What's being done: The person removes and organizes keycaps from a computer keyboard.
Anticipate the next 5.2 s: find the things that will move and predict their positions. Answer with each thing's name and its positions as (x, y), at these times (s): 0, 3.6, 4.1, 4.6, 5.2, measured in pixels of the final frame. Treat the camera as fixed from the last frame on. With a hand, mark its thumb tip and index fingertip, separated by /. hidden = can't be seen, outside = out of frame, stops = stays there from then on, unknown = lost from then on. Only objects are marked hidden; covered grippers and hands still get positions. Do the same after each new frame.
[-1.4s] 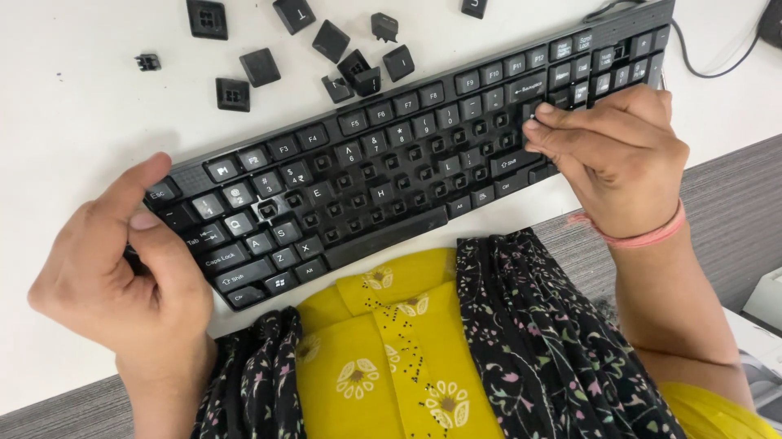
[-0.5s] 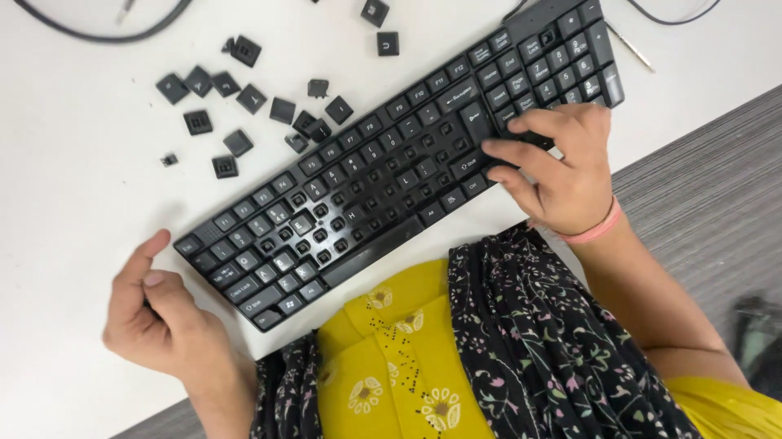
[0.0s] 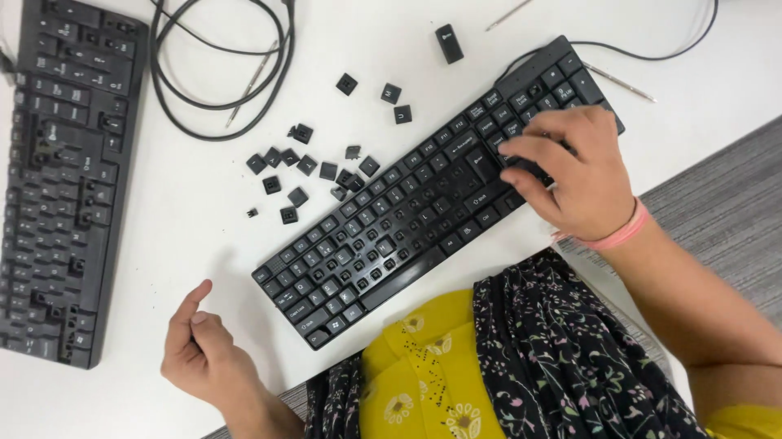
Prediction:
dusty black keyboard: (68, 177) outside outside outside (20, 417)
left hand: (195, 315)/(203, 284) outside outside outside (35, 427)/outside
right hand: (506, 171)/(509, 151) outside unknown

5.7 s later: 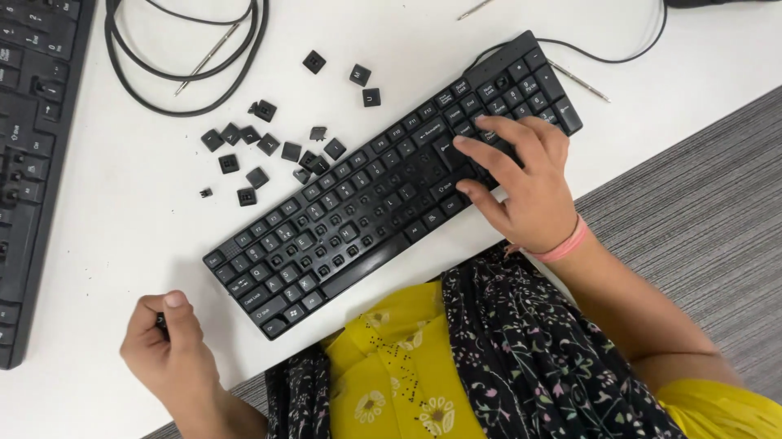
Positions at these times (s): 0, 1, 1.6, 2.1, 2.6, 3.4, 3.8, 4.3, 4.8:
bunch of black keycaps: (161, 323) (244, 294) (215, 314) (195, 326) (188, 348) (179, 354) (172, 356) (209, 353) (248, 341)
black T keycap: (268, 144) (268, 144) (268, 144) (268, 144) (268, 144) (268, 144) (268, 144) (284, 164) (309, 153)
left hand: (172, 290)/(190, 309) (222, 278)/(257, 268) (164, 293)/(212, 309) (151, 324)/(210, 311) (138, 350)/(200, 338) (145, 341)/(187, 335) (158, 339)/(161, 333) (195, 323)/(181, 291) (221, 308)/(232, 267)
right hand: (462, 189)/(459, 147) (447, 189)/(461, 165) (446, 190)/(454, 148) (443, 177)/(464, 129) (499, 166)/(500, 135) (407, 215)/(391, 195) (298, 187)/(278, 175) (238, 209)/(235, 202) (212, 186)/(187, 171)

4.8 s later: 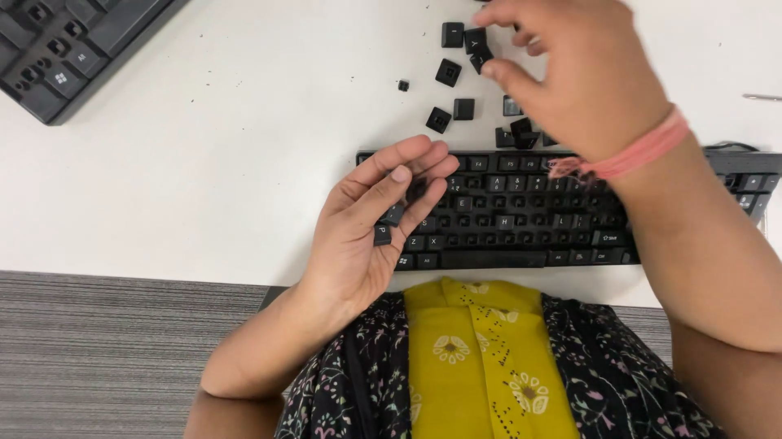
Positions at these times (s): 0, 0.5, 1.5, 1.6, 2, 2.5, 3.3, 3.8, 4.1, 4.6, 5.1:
bunch of black keycaps: (391, 217) (400, 199) (409, 198) (387, 194) (341, 186) (397, 194) (392, 191) (427, 196) (432, 198) (435, 207) (441, 209)
black T keycap: (512, 106) (512, 106) (512, 106) (512, 106) (512, 106) (512, 106) (503, 82) (485, 139) (509, 157) (546, 185) (464, 167)
black square keycap: (437, 119) (437, 119) (437, 119) (437, 119) (433, 125) (433, 179) hidden hidden hidden hidden hidden
left hand: (401, 170)/(425, 143) (382, 164)/(420, 139) (389, 155)/(439, 138) (367, 152)/(409, 140) (308, 153)/(334, 140) (380, 157)/(431, 128) (375, 161)/(419, 131) (417, 157)/(466, 138) (422, 163)/(467, 141) (432, 172)/(479, 155) (436, 175)/(477, 149)
right hand: (492, 59)/(494, 28) (436, 190)/(427, 150) (458, 212)/(438, 163) (452, 145)/(445, 117) (440, 129)/(424, 112) (455, 151)/(456, 158) (496, 83)/(498, 72) (491, 146)/(496, 129) (502, 165)/(498, 146) (548, 176)/(555, 161) (478, 164)/(487, 146)

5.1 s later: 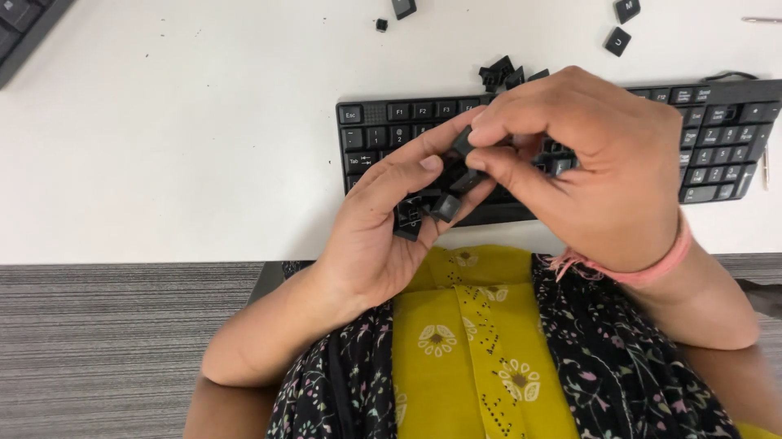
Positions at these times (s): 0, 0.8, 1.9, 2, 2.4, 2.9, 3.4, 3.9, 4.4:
bunch of black keycaps: (437, 195) (380, 169) (391, 182) (396, 187) (402, 183) (411, 180) (414, 180) (418, 177) (412, 180)
black T keycap: (464, 141) (393, 123) (405, 138) (409, 145) (419, 143) (427, 141) (431, 139) (429, 140) (423, 142)
black lettered keycap: (489, 78) (489, 78) outside (746, 226) (702, 211) (675, 221) (671, 255) hidden hidden
left hand: (431, 155)/(480, 119) (360, 145)/(401, 91) (371, 157)/(412, 112) (375, 161)/(417, 117) (387, 161)/(427, 118) (394, 157)/(433, 114) (397, 156)/(437, 112) (394, 146)/(446, 105) (384, 149)/(435, 107)
right hand: (481, 142)/(493, 120) (565, 35)/(558, 19) outside (749, 246)/(766, 210) (736, 225)/(684, 218) (707, 219)/(656, 223) (702, 253)/(647, 259) (514, 183)/(531, 145) (539, 53)/(569, 53)

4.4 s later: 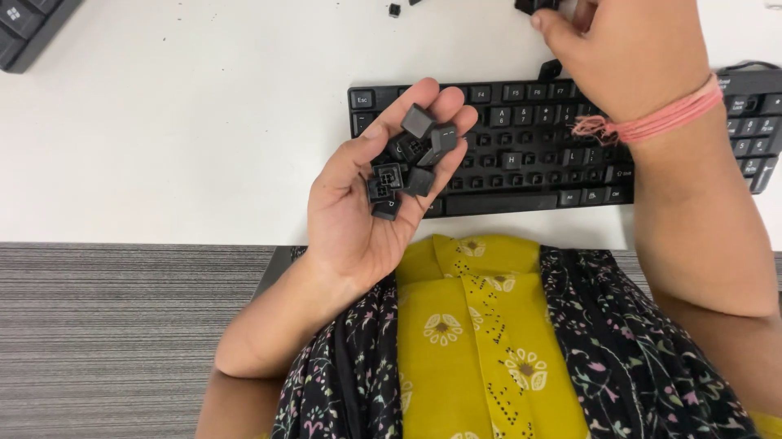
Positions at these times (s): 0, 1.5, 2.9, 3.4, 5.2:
bunch of black keycaps: (408, 161) (421, 165) (252, 21) outside outside
black U keycap: hidden hidden (487, 48) (470, 30) (470, 30)
black T keycap: (418, 121) (432, 128) outside hidden hidden
left hand: (379, 129)/(432, 85) (397, 129)/(448, 96) outside outside (383, 12)/outside
right hand: (544, 27)/(576, 26) (517, 31)/(519, 3) (497, 31)/outside outside unknown

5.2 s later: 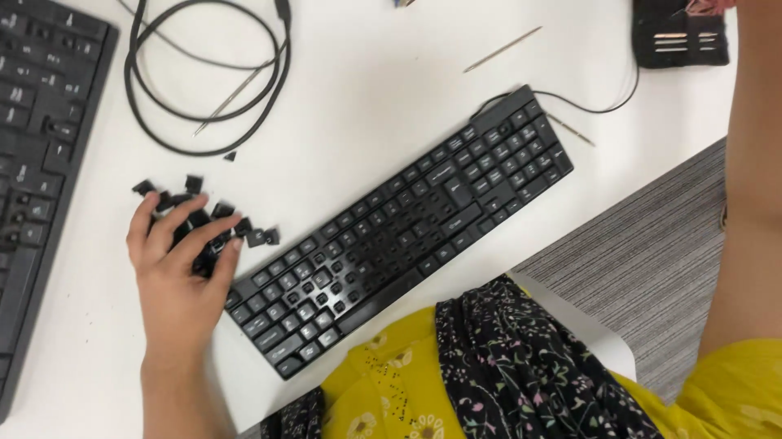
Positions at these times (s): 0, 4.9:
bunch of black keycaps: (199, 229) (213, 257)
left hand: (238, 245)/(235, 222) (148, 297)/(129, 298)

